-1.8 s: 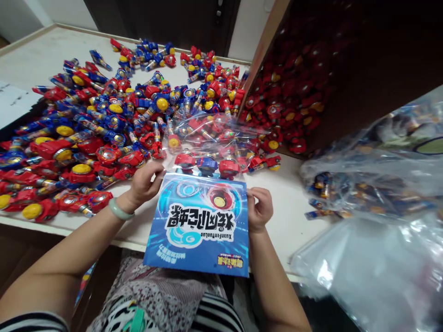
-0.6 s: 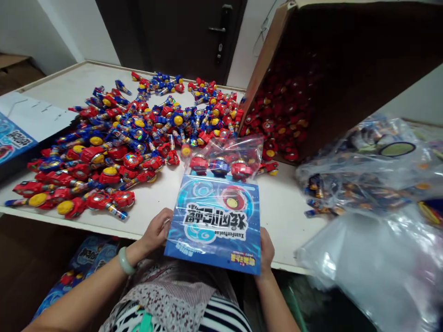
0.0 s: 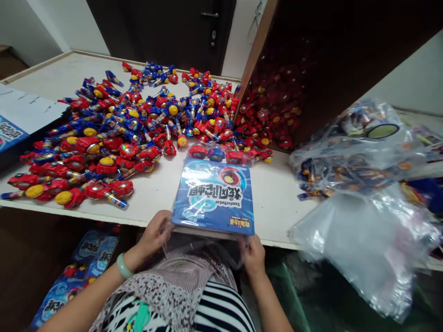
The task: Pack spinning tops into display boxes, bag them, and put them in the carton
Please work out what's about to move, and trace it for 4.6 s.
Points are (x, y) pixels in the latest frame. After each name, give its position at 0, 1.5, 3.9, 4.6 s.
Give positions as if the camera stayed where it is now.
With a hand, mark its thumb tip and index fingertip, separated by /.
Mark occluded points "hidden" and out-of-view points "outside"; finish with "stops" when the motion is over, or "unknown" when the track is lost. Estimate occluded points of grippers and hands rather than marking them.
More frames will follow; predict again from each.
clear plastic bag: (213, 201) (210, 217) (202, 216) (205, 229)
left hand: (171, 226)/(172, 220) (143, 238)/(142, 234) (132, 254)/(126, 247) (119, 242)/(147, 255)
right hand: (240, 239)/(239, 232) (250, 267)/(257, 252) (302, 308)/(308, 288) (276, 289)/(234, 287)

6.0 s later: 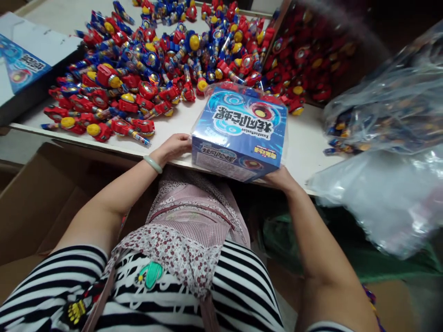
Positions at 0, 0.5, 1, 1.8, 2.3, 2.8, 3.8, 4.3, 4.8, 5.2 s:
filled blue display box: (239, 131) (249, 126) (258, 121) (262, 123) (202, 121) (57, 117) (105, 186) (113, 187) (119, 188) (119, 188)
clear plastic bag: (239, 134) (250, 129) (258, 124) (262, 123) (209, 115) (77, 96) (109, 186) (116, 186) (121, 187) (121, 187)
blue and white folding display box: (28, 60) (28, 60) (28, 60) (28, 60) (28, 60) (28, 60) (28, 60) (28, 60) (28, 60) outside

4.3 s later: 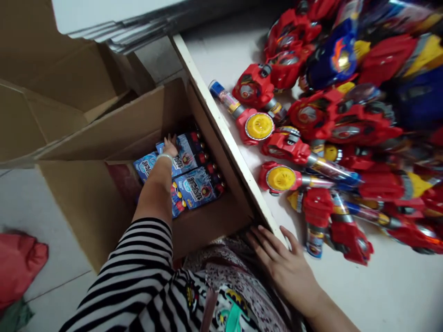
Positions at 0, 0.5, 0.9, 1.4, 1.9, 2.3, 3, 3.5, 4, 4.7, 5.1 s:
blue and white folding display box: (118, 9) (118, 9) outside outside outside outside outside outside (408, 75) hidden hidden
left hand: (181, 144)/(178, 137) outside outside outside outside unknown
right hand: (266, 252)/(243, 233) (250, 248)/(243, 233) (251, 253)/(244, 235) (252, 256)/(245, 241) (278, 281)/(265, 264) unknown

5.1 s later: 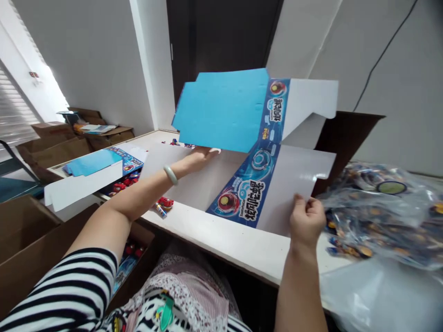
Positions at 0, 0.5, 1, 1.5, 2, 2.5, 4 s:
blue and white folding display box: (249, 148) (313, 165) (272, 194) (256, 223) (247, 219) (247, 222) (245, 233)
left hand: (221, 152)/(224, 148) (266, 83)/(273, 72) (323, 140)/(307, 159) (265, 182)/(285, 181) (242, 204)/(249, 199) (238, 202)/(242, 204) (230, 233)/(236, 226)
right hand: (295, 191)/(296, 198) (379, 213)/(385, 223) (342, 210)/(333, 218) (274, 212)/(274, 221) (266, 216)/(263, 212) (256, 223)/(248, 221) (252, 223)/(254, 200)

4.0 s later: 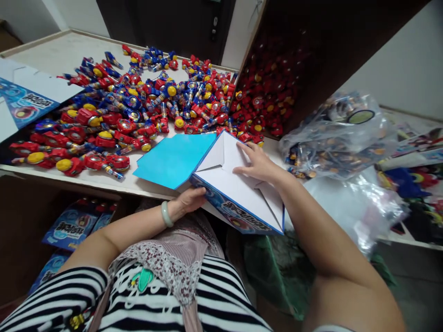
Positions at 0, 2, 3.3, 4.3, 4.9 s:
blue and white folding display box: (225, 180) (211, 131) (209, 144) (204, 147) (204, 147)
red spinning top: (141, 142) (141, 142) (141, 142) (143, 128) (203, 121)
right hand: (232, 167)/(236, 141) (239, 157)/(218, 150) (202, 151)/(206, 147) (165, 138)/(164, 125) (201, 127)/(211, 109)

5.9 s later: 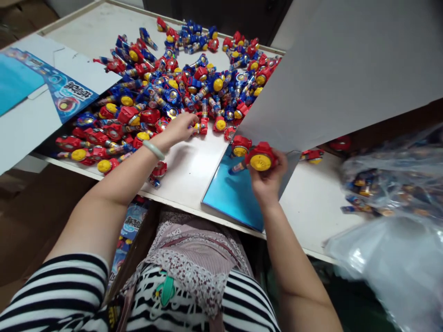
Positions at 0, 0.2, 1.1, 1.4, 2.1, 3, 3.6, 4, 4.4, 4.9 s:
red spinning top: (260, 159) (244, 168) (235, 164) (236, 165) stops
red spinning top: (203, 125) (205, 126) (190, 130) (229, 177) (244, 182) (236, 189) stops
red spinning top: (159, 171) (159, 171) (159, 171) (159, 171) (160, 164) (259, 224) (230, 213) (235, 215) stops
red spinning top: (134, 167) (134, 167) (134, 167) (134, 167) (134, 167) (134, 167) (157, 155) (202, 162) stops
blue spinning top: hidden hidden hidden (185, 129) (185, 129) (185, 129) (185, 129) (185, 129) (183, 116) (242, 119)
left hand: (200, 134)/(205, 127) (199, 134)/(209, 125) (183, 132)/(183, 125) (219, 164)/(220, 162) (150, 162)/(154, 153) (186, 193)/(188, 177) (160, 181)/(162, 175) (189, 180)/(193, 178) (187, 131)/(195, 129) (230, 111)/(230, 100)
right hand: (248, 164)/(268, 148) (239, 173)/(247, 159) (234, 174)/(238, 156) (220, 191)/(242, 154) (232, 188)/(251, 176) (232, 222)/(262, 212) (232, 225)/(239, 200) (259, 205)/(258, 193) (267, 190)/(264, 181) (226, 134)/(253, 95)

